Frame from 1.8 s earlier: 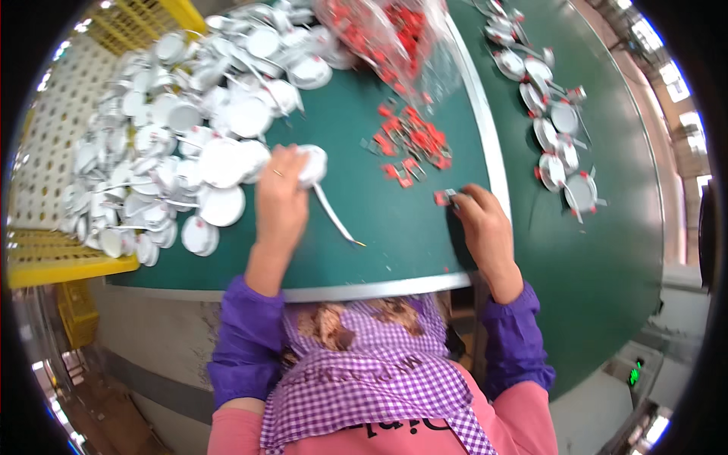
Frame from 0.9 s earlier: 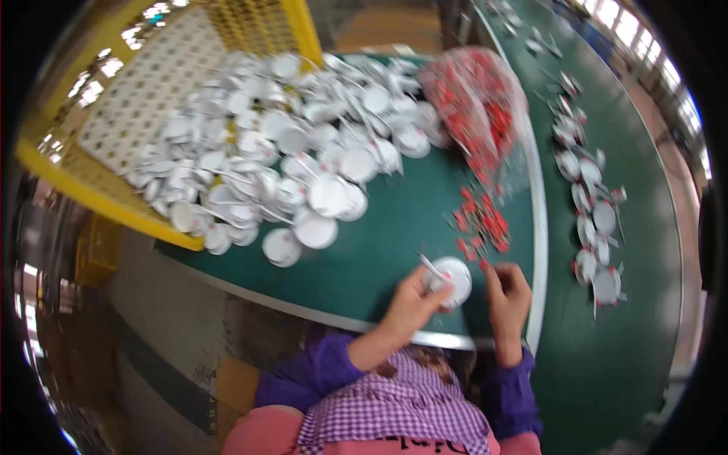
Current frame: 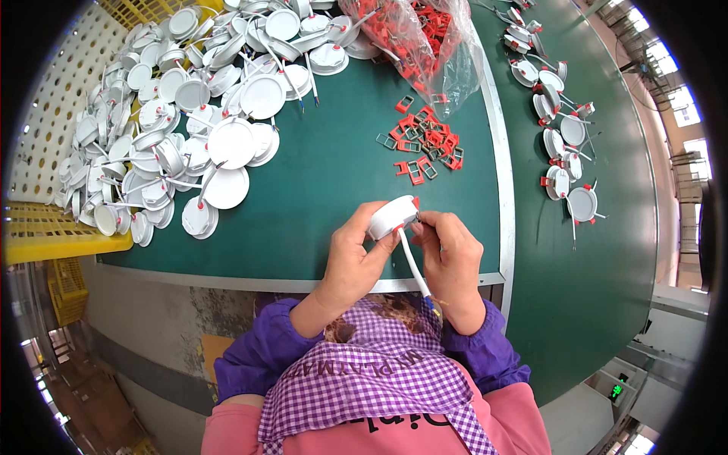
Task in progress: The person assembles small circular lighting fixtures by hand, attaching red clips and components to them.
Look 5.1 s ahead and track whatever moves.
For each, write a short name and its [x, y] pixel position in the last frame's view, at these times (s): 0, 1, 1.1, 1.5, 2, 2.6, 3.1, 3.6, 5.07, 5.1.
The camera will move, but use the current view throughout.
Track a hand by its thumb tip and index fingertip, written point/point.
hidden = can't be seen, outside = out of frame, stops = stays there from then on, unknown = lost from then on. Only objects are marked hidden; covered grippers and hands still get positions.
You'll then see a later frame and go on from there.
white round light fixture with cable: [392, 216] [395, 235] [394, 239] [372, 233] [381, 237] [381, 229] [387, 214] [391, 219] [557, 200] [558, 200]
red spring clip: [415, 209] [424, 221] [423, 225] hidden hidden hidden hidden hidden hidden hidden
red spring clip: [427, 167] [427, 167] [427, 167] [427, 169] [443, 189] [415, 216] [410, 203] [416, 209] hidden hidden
left hand: [399, 231]/[392, 207] [402, 249]/[399, 229] [403, 253]/[401, 231] [369, 245]/[367, 220] [389, 245]/[384, 217] [398, 241]/[387, 218] [399, 231]/[390, 205] [404, 231]/[397, 213] [390, 233]/[392, 212] [389, 229]/[391, 209]
right hand: [418, 228]/[421, 218] [420, 237]/[425, 213] [419, 240]/[424, 218] [442, 190]/[438, 173] [454, 197]/[454, 192] [428, 228]/[427, 216] [423, 231]/[420, 219] [423, 228]/[423, 218] [538, 206]/[551, 196] [519, 201]/[531, 185]

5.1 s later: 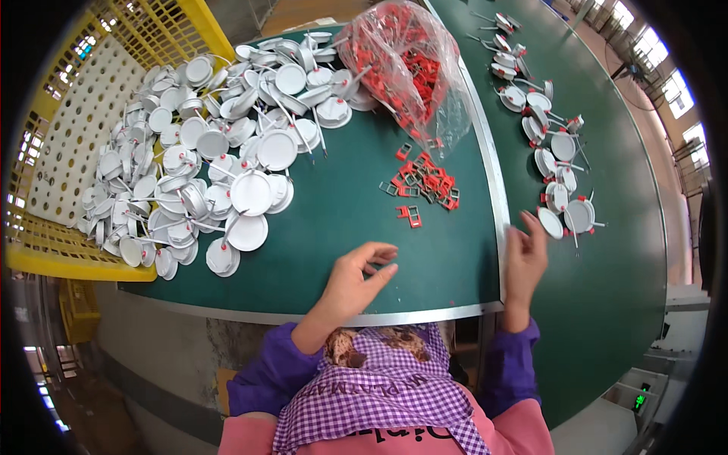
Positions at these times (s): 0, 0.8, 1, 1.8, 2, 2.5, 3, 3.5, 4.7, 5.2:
small pile of red spring clips: [423, 182] [410, 177] [413, 186] [405, 201] [405, 201] [405, 201] [405, 201] [405, 201] [405, 201] [388, 200]
handful of red spring clips: hidden hidden hidden hidden hidden hidden hidden [422, 74] [416, 155] [398, 184]
left hand: [393, 269]/[394, 251] [253, 184]/[242, 162] [270, 175]/[256, 155] [375, 210]/[370, 196] [378, 208]/[374, 194] unknown
right hand: [514, 232]/[524, 216] [420, 185]/[424, 162] [410, 196]/[419, 166] [431, 90]/[429, 84] [436, 81]/[434, 76] [413, 89]/[418, 68] [405, 93]/[413, 70] [399, 116]/[404, 81] [412, 169]/[419, 147] [382, 226]/[387, 188]

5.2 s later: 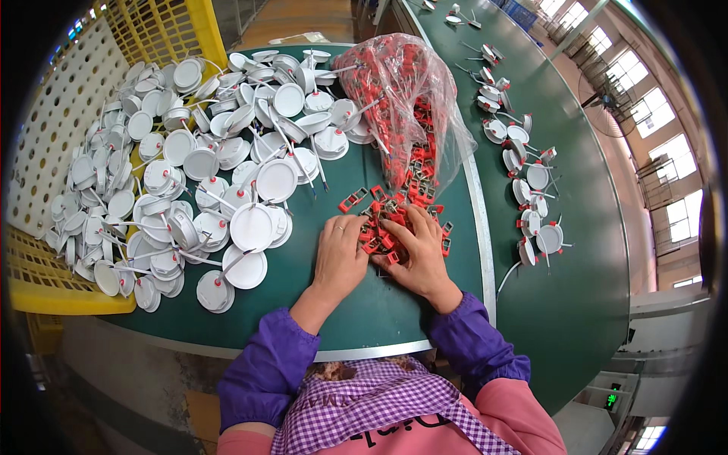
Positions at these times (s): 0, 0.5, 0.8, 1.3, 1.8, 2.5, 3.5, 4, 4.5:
heap of white round light fixtures: [282, 111] [282, 111] [282, 111] [282, 111] [281, 120] [290, 191] [265, 192] [278, 188] [278, 188]
white round light fixture with cable: hidden hidden hidden hidden hidden [282, 55] [282, 55] [282, 55] [307, 77]
left hand: [361, 246]/[365, 219] [357, 239]/[367, 220] [365, 240]/[370, 220] [382, 243]/[374, 214] [393, 252]/[379, 223] [420, 274]/[411, 245] [441, 304]/[439, 260] [428, 305]/[428, 263] [428, 305]/[426, 270]
right hand: [380, 257]/[388, 222] [436, 214]/[441, 200] [362, 175]/[365, 145] [275, 36]/[294, 20] [265, 65]/[271, 60] [268, 158]/[264, 146] [229, 115]/[224, 106] [286, 89]/[284, 77] [316, 88]/[308, 80]

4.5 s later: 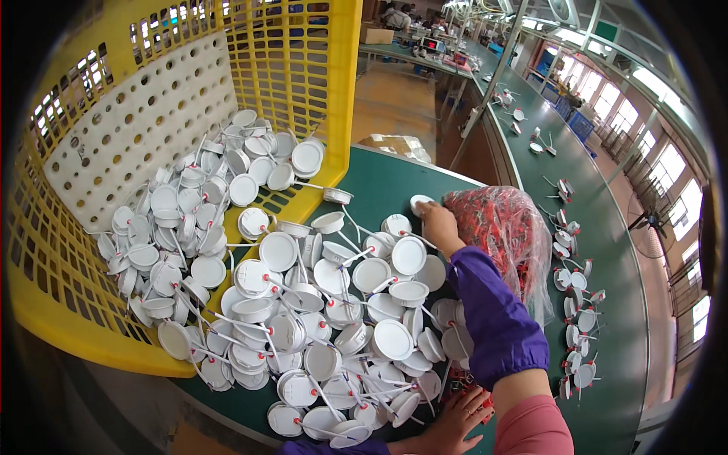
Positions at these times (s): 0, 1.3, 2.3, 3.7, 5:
white round light fixture with cable: [422, 206] [544, 407] [472, 454] [475, 443] outside
red spring clip: hidden hidden [511, 368] [478, 427] outside
left hand: [481, 436]/[488, 410] outside [453, 443]/[452, 429] [461, 441]/[462, 424] [450, 452]/[450, 437]
right hand: [425, 218]/[418, 205] [561, 396]/[551, 395] [520, 373]/[517, 365] [472, 439]/[479, 435] [473, 414]/[478, 403]

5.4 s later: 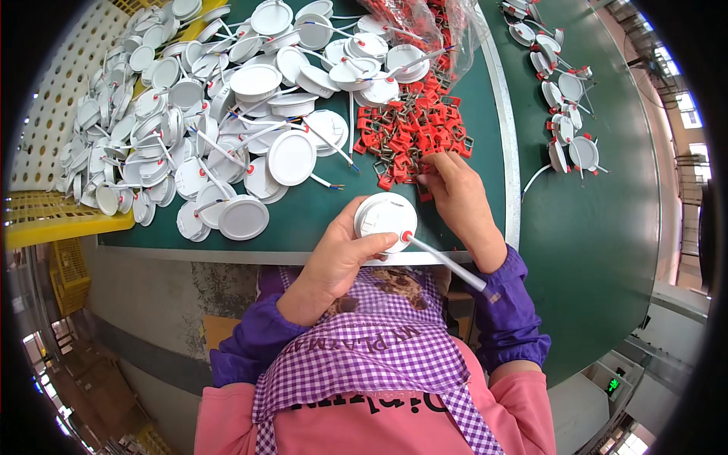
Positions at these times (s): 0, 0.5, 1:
right hand: [425, 178]/[428, 165] [425, 193]/[434, 181] [429, 205]/[431, 198]

